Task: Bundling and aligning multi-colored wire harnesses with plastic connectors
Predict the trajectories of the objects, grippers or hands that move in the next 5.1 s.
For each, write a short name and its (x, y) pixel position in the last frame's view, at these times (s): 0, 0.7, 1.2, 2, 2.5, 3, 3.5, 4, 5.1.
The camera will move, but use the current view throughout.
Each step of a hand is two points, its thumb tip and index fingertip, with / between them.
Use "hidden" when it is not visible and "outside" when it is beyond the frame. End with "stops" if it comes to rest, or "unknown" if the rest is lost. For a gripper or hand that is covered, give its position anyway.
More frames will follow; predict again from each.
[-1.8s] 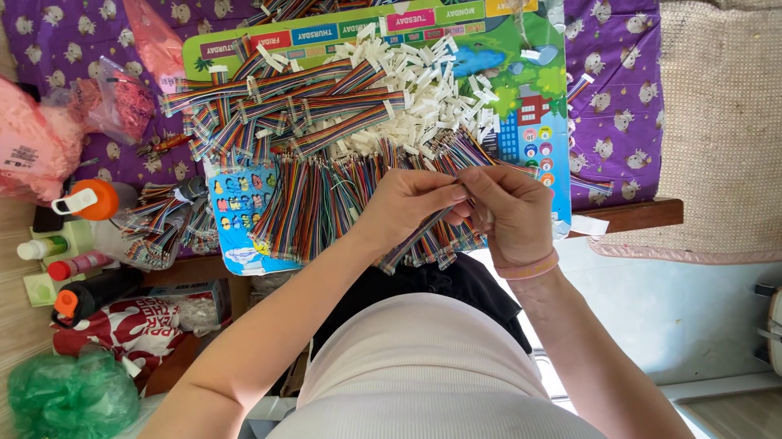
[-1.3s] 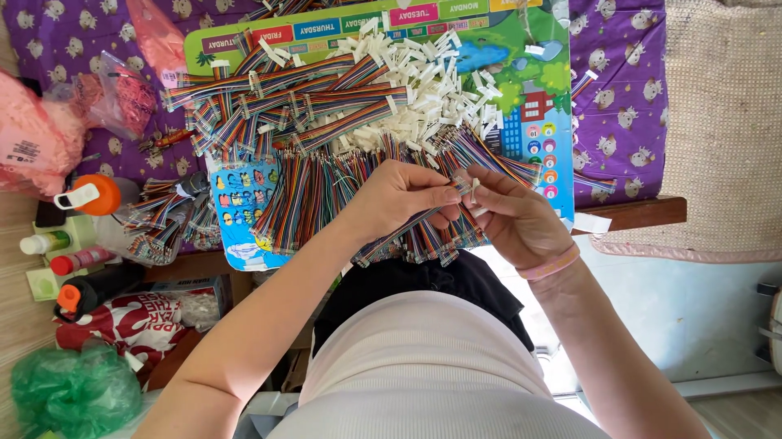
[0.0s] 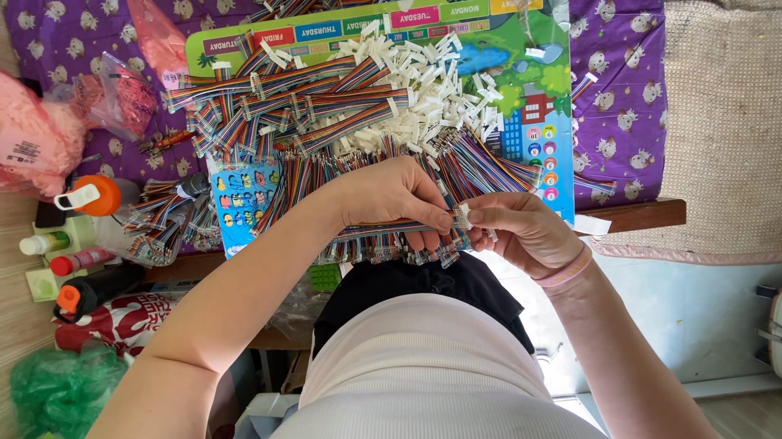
rainbow ribbon wire harness: (391, 228) (392, 223) (391, 231) (395, 239) (401, 230) (407, 218) (408, 213) (408, 212) (349, 147)
white plastic connector: (464, 216) (461, 215) (457, 217) (461, 214) (452, 214) (450, 201) (451, 198) (451, 193) (399, 130)
left hand: (452, 230)/(454, 232) (447, 227)/(450, 229) (443, 227)/(448, 230) (451, 222)/(458, 236) (440, 220)/(435, 239) (438, 201)/(431, 218) (444, 195)/(429, 215) (439, 196)/(432, 209) (445, 176)/(451, 179)
right hand: (477, 218)/(460, 208) (471, 219)/(456, 210) (465, 220)/(455, 214) (460, 217)/(458, 211) (451, 220)/(448, 215) (449, 207)/(449, 203) (452, 209)/(448, 206) (452, 201)/(447, 205) (518, 188)/(530, 198)

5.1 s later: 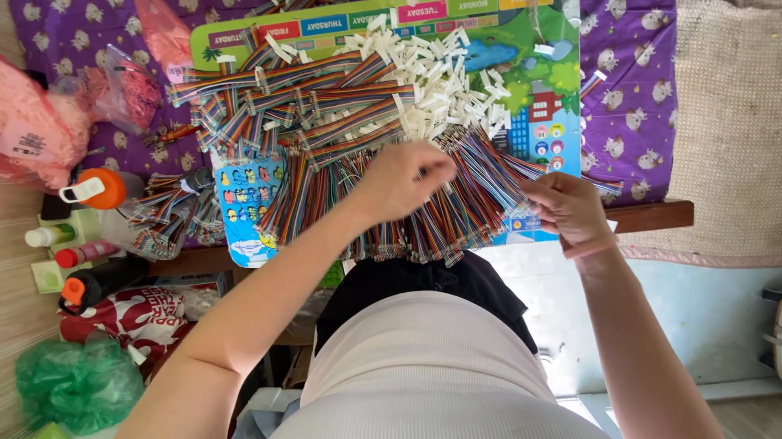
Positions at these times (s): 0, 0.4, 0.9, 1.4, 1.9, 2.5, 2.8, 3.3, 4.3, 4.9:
rainbow ribbon wire harness: (499, 168) (473, 136) (466, 139) (448, 158) (440, 218) (437, 224) (432, 223) (427, 229) (425, 233) (421, 217)
left hand: (450, 173)/(456, 176) (477, 177)/(480, 183) (477, 196)/(485, 187) (460, 144)/(470, 149) (477, 178)/(478, 183) (472, 195)/(475, 196) (466, 198)/(469, 198) (463, 206)/(465, 207) (467, 202)/(466, 202) (463, 183)/(466, 184)
right hand: (523, 187)/(535, 197) (493, 188)/(472, 211) (468, 211)/(463, 223) (465, 228)/(471, 244) (484, 150)/(484, 188) (475, 155)/(467, 167) (474, 160)/(467, 175) (472, 171)/(468, 189) (470, 168)/(460, 171) (488, 154)/(463, 159)

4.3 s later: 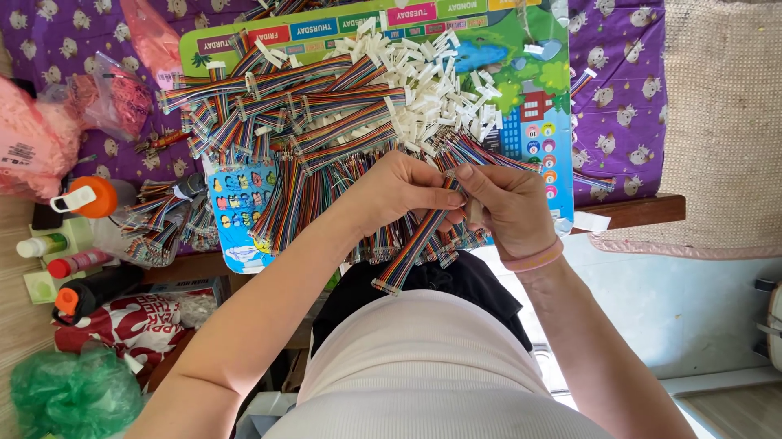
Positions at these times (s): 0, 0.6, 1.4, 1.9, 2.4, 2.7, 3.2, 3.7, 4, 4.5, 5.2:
rainbow ribbon wire harness: (420, 237) (416, 220) (397, 234) (389, 241) (387, 230) (389, 229) (387, 229) (387, 229) (388, 233) (393, 232) (409, 213)
white plastic connector: hidden hidden (455, 201) (458, 213) (459, 216) (461, 215) (459, 216) (460, 214) (456, 210) (449, 218) (452, 200)
left hand: (461, 205)/(460, 205) (457, 186)/(460, 187) (448, 221)/(453, 221) (447, 240)/(450, 239) (443, 235)/(447, 234) (443, 235)/(448, 234) (442, 230)/(445, 231) (442, 231)/(448, 229) (447, 226)/(447, 230) (436, 232)/(439, 245) (441, 204)/(431, 224)
right hand: (463, 170)/(454, 174) (481, 156)/(457, 162) (459, 215)/(451, 204) (464, 214)/(453, 204) (471, 219)/(459, 206) (470, 217)/(455, 204) (472, 218)/(457, 208) (467, 216)/(454, 209) (460, 214)/(454, 208) (449, 224)/(447, 219) (453, 204)/(452, 201)

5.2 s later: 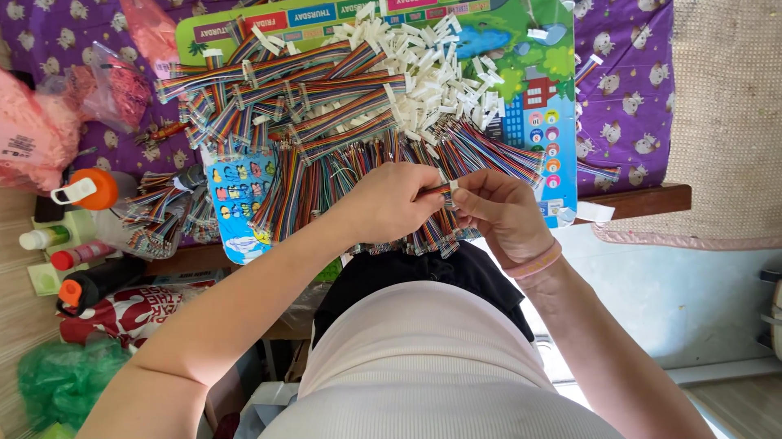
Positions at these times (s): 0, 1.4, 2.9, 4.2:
rainbow ribbon wire harness: (409, 201) (345, 104) (333, 131) (333, 131)
rainbow ribbon wire harness: hidden hidden (521, 140) (486, 102)
handful of white plastic connectors: hidden (436, 70) hidden (515, 196)
left hand: (442, 192)/(431, 213) (375, 109)/(376, 97) (410, 135)/(410, 122) (503, 170)/(510, 153)
right hand: (454, 192)/(453, 189) (428, 75)/(438, 72) (552, 151)/(566, 146) (494, 170)/(484, 174)

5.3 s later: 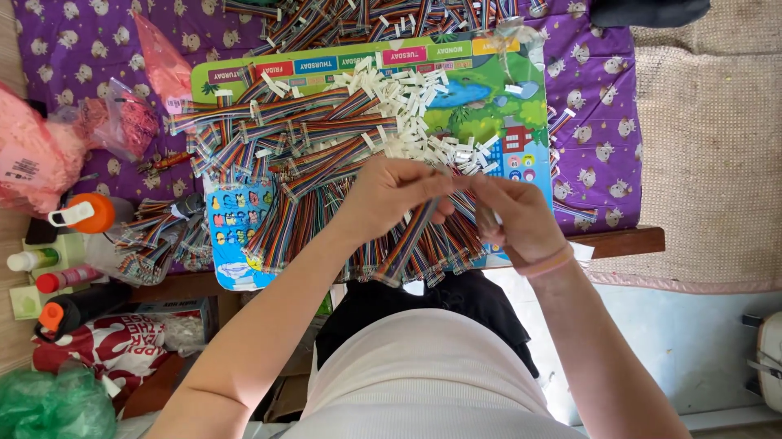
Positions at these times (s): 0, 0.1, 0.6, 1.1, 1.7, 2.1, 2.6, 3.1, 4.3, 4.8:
rainbow ribbon wire harness: (413, 229) (417, 239) (422, 240) (428, 229) (415, 241) (411, 252) (400, 241) (403, 246) (388, 239) (388, 239)
white plastic connector: hidden hidden hidden hidden (481, 217) (468, 229) (455, 230) (461, 219) (456, 221) (454, 221)
handful of white plastic connectors: (494, 219) hidden hidden hidden (495, 224) (492, 232) stops
left hand: (451, 183)/(455, 188) (461, 201)/(463, 206) (455, 202)/(458, 203) (460, 197)/(468, 197) (457, 223)/(465, 219) (457, 242)/(467, 239) (448, 229)/(457, 225) (457, 237)/(462, 235) (442, 237)/(442, 237) (438, 236)/(441, 235)
right hand: (470, 176)/(465, 211) (456, 171)/(449, 186) (462, 173)/(453, 193) (472, 170)/(465, 181) (471, 201)/(457, 189) (459, 210)/(446, 207) (458, 239)/(445, 223) (458, 216)/(446, 209) (464, 222)/(450, 212) (461, 224)/(450, 213)

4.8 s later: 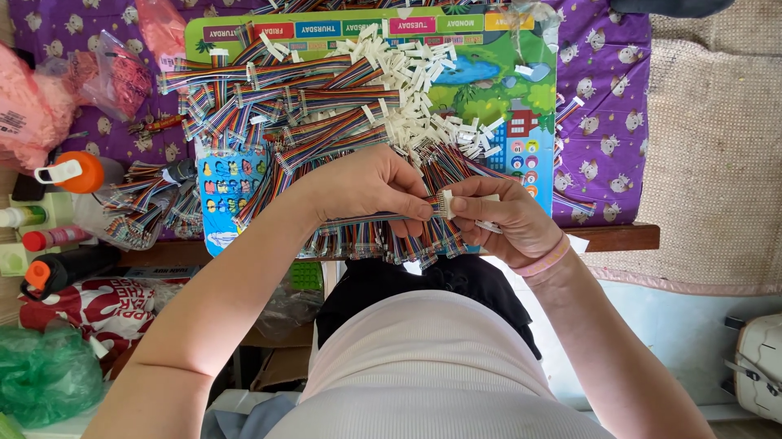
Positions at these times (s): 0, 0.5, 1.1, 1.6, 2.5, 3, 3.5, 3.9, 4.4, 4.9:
rainbow ribbon wire harness: (379, 218) (380, 220) (381, 220) (381, 219) (383, 216) (382, 213) (382, 206) (378, 213) (377, 207) (390, 197)
white plastic connector: (447, 204) (444, 205) (448, 207) (447, 208) (450, 204) (447, 202) (440, 187) (433, 199) (432, 193) (433, 187)
handful of white plastic connectors: (487, 219) (484, 212) (486, 215) (484, 206) (487, 206) (488, 206) (473, 195) (469, 204) (467, 201) (464, 210)
left hand: (430, 217)/(433, 217) (427, 218)/(431, 221) (430, 217)/(434, 220) (430, 218)/(435, 224) (434, 213)/(436, 215) (438, 213)/(441, 215) (426, 196)/(431, 210) (420, 207)/(428, 217) (418, 192)/(425, 211) (417, 188)/(417, 204)
right hand: (455, 207)/(444, 196) (449, 209)/(443, 207) (453, 210)/(450, 208) (449, 214)/(446, 210) (453, 208)/(449, 205) (451, 205)/(449, 201) (444, 193)/(443, 194) (435, 201)/(435, 202) (437, 197)/(431, 197) (434, 192)/(430, 193)

